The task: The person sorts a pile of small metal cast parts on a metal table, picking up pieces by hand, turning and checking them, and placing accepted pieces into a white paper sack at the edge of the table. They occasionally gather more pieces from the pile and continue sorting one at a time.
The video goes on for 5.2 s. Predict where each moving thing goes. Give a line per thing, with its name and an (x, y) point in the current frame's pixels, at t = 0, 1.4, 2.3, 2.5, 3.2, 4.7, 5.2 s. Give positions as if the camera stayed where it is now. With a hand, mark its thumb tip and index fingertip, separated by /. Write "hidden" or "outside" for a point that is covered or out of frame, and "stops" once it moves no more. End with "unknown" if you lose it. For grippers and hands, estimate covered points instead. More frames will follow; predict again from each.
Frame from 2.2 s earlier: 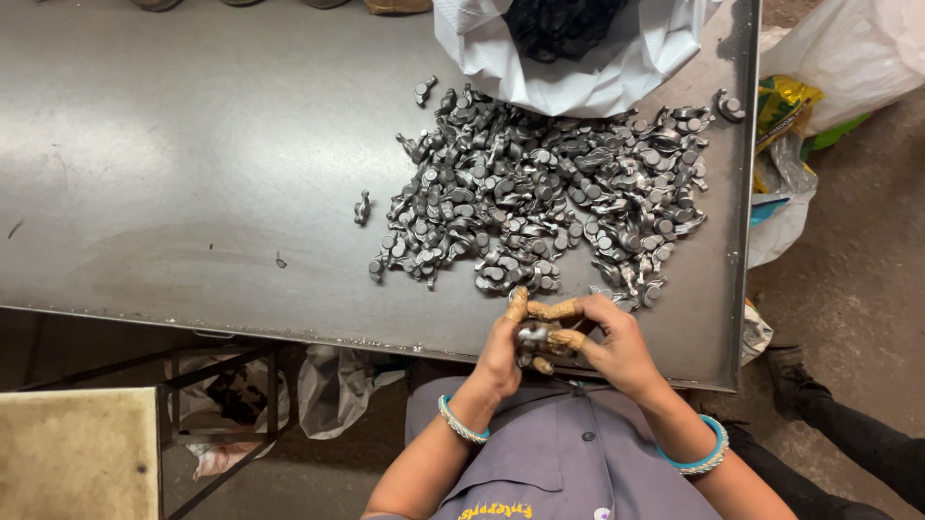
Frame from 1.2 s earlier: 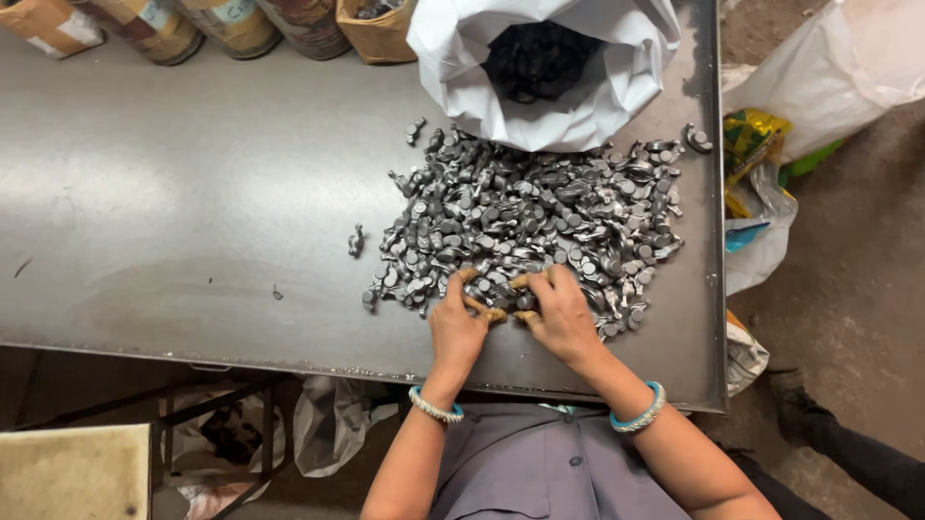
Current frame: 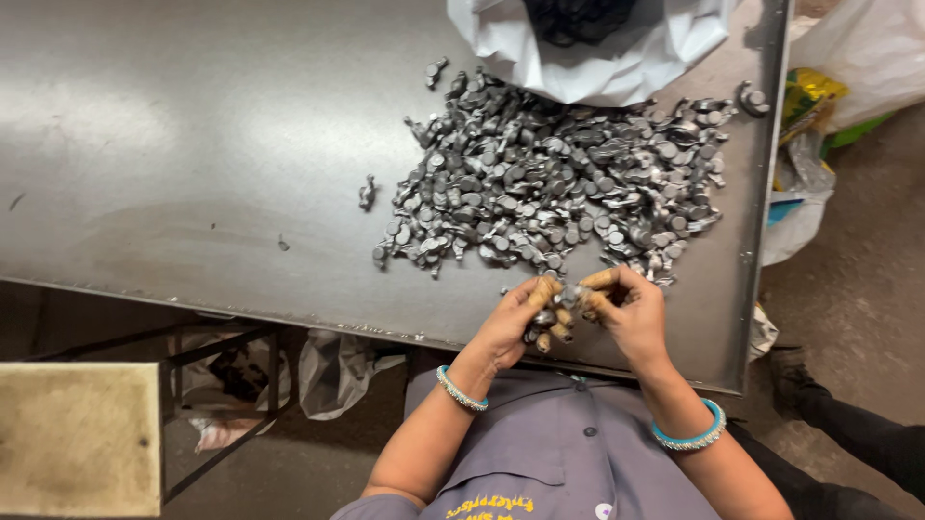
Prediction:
white paper sack: (590, 38) (590, 38) (590, 38) outside outside outside outside
handful of metal cast parts: (543, 318) (531, 299) hidden hidden hidden hidden hidden
left hand: (543, 284)/(560, 295) (510, 259)/(530, 261) outside outside (547, 34)/(525, 29) unknown
right hand: (583, 292)/(586, 285) (566, 300)/(580, 280) (630, 166)/(629, 156) (597, 29)/outside outside (600, 316)/(597, 282) (602, 331)/(604, 288)

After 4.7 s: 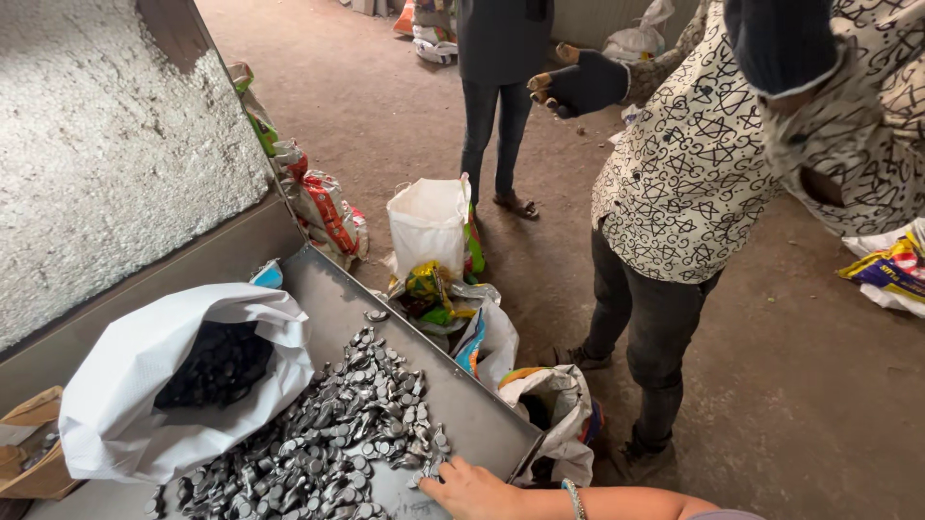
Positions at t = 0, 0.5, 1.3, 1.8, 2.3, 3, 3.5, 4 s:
small metal cast part: hidden hidden hidden hidden hidden hidden (447, 483) (444, 464)
right hand: (445, 500)/(418, 483) (455, 507)/(425, 481) (458, 517)/(436, 478) outside/(359, 500) (433, 513)/(416, 498) outside (446, 510)/(444, 484) (442, 452)/(432, 460)

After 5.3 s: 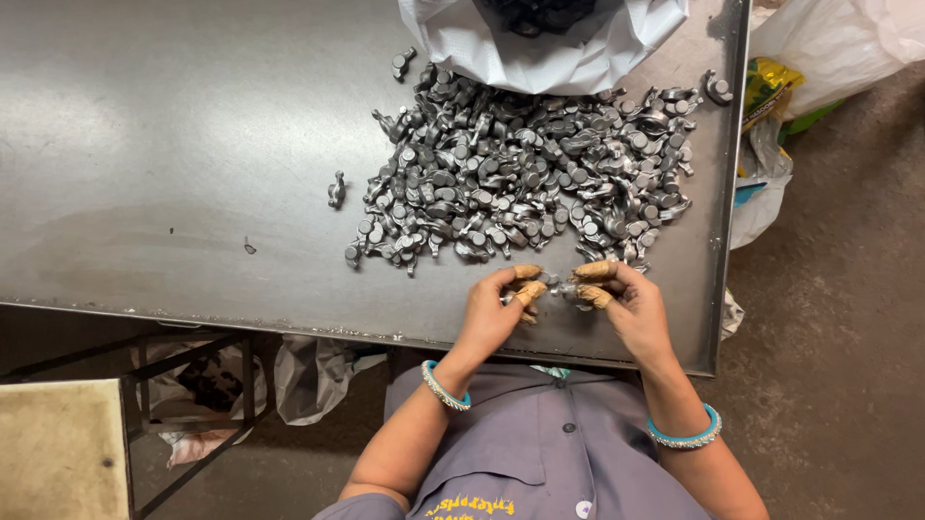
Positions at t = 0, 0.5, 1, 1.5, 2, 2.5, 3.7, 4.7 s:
handful of metal cast parts: (515, 296) (493, 303) (503, 301) (537, 327) (474, 300) (490, 303) (497, 307) hidden
small metal cast part: hidden (543, 275) (593, 281) hidden hidden hidden hidden hidden
small metal cast part: hidden hidden hidden hidden (542, 302) (594, 279) hidden hidden
left hand: (535, 285)/(538, 273) (488, 262)/(503, 279) (500, 266)/(513, 279) (532, 280)/(556, 309) (460, 261)/(485, 276) (489, 278)/(500, 275) (492, 274)/(511, 279) (548, 93)/(549, 73)
right hand: (588, 291)/(582, 272) (544, 288)/(546, 261) (605, 283)/(592, 269) (599, 315)/(598, 293) (547, 318)/(542, 288) (604, 280)/(594, 262) (582, 305)/(579, 286) (606, 250)/(610, 229)

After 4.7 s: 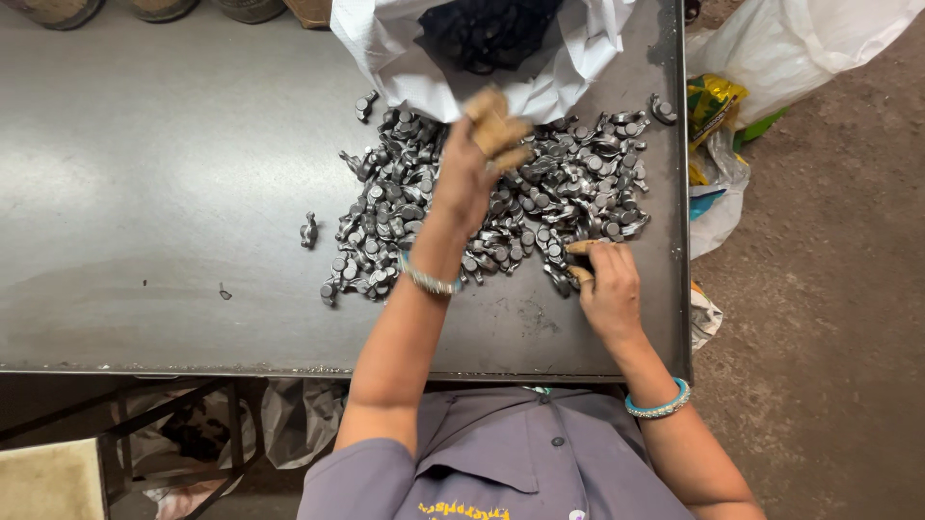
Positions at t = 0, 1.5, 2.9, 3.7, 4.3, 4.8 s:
handful of metal cast parts: hidden (479, 319) (469, 332) (444, 309) (434, 297) (456, 306)
small metal cast part: hidden (541, 297) (572, 306) hidden hidden hidden
small metal cast part: hidden hidden hidden hidden (529, 308) (550, 308)
left hand: (502, 128)/(503, 107) (477, 292)/(490, 292) (462, 292)/(480, 313) (470, 298)/(467, 281) (447, 291)/(439, 282) (476, 299)/(467, 274)
right hand: (575, 268)/(577, 249) (540, 309)/(547, 287) (568, 313)/(571, 293) (500, 283)/(482, 251) (538, 316)/(533, 297) (563, 311)/(553, 296)

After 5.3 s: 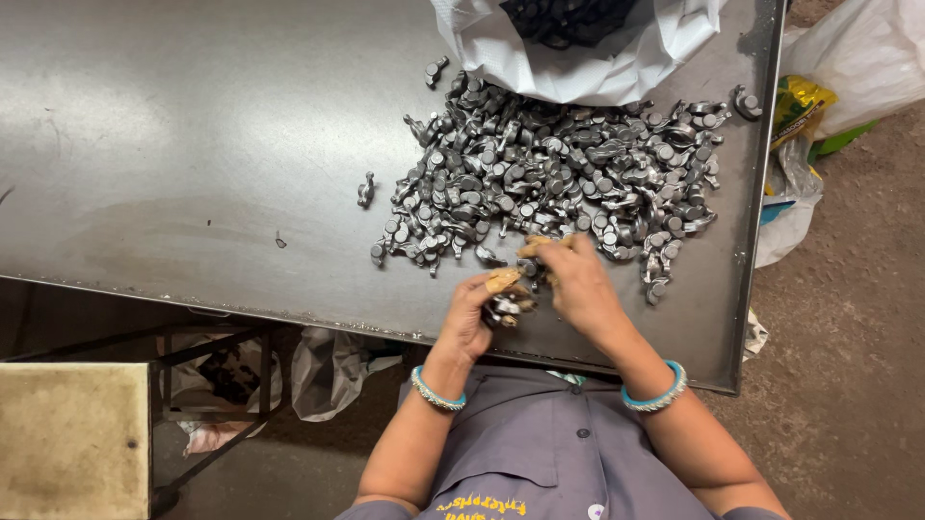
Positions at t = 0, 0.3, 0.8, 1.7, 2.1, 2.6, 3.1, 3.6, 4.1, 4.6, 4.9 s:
handful of metal cast parts: (506, 303) (466, 289) (490, 288) (533, 329) (504, 317) (540, 327) (542, 310) hidden hidden hidden hidden
handful of metal cast parts: hidden hidden hidden hidden hidden hidden hidden (558, 295) (573, 302) (544, 320) (504, 268)
small metal cast part: hidden hidden hidden hidden (581, 301) (617, 307) hidden hidden hidden hidden hidden
left hand: (503, 278)/(515, 269) (487, 284)/(483, 254) (513, 289)/(515, 260) (535, 289)/(556, 299) (516, 298)/(521, 285) (553, 311)/(562, 301) (540, 267)/(563, 272) (567, 76)/(575, 59) (554, 303)/(556, 295) (544, 288)/(547, 296) (528, 262)/(527, 249)
right hand: (556, 278)/(532, 251) (556, 310)/(552, 274) (565, 318)/(569, 299) (577, 294)/(564, 273) (581, 313)/(587, 291) (629, 303)/(607, 294) (597, 302)/(591, 280) (576, 311)/(570, 291) (592, 301)/(580, 295) (574, 305)/(571, 295) (555, 264)/(549, 236)

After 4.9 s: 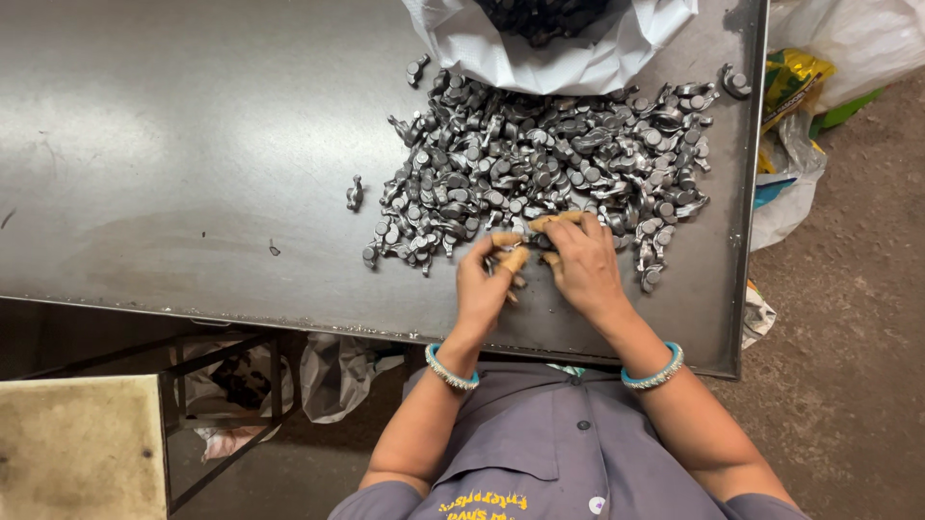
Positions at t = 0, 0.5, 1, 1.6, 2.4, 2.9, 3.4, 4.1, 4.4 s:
handful of metal cast parts: (497, 263) (505, 258) (533, 306) (513, 292) (487, 293) (531, 307) (534, 250) hidden hidden
small metal cast part: hidden hidden (567, 283) (588, 287) hidden hidden hidden hidden hidden
small metal cast part: hidden hidden (548, 264) (548, 264) (550, 274) (574, 290) hidden hidden hidden
left hand: (521, 256)/(520, 242) (519, 258)/(518, 233) (532, 274)/(550, 284) (525, 278)/(535, 275) (506, 284)/(510, 273) (550, 300)/(546, 289) (537, 208)/(545, 218) (567, 266)/(557, 246) (548, 283)/(548, 273)
right hand: (548, 257)/(539, 229) (586, 296)/(594, 277) (575, 289)/(574, 266) (601, 285)/(595, 269) (550, 265)/(547, 252) (588, 278)/(587, 269) (568, 244)/(575, 206) (584, 290)/(595, 243) (579, 305)/(590, 264)

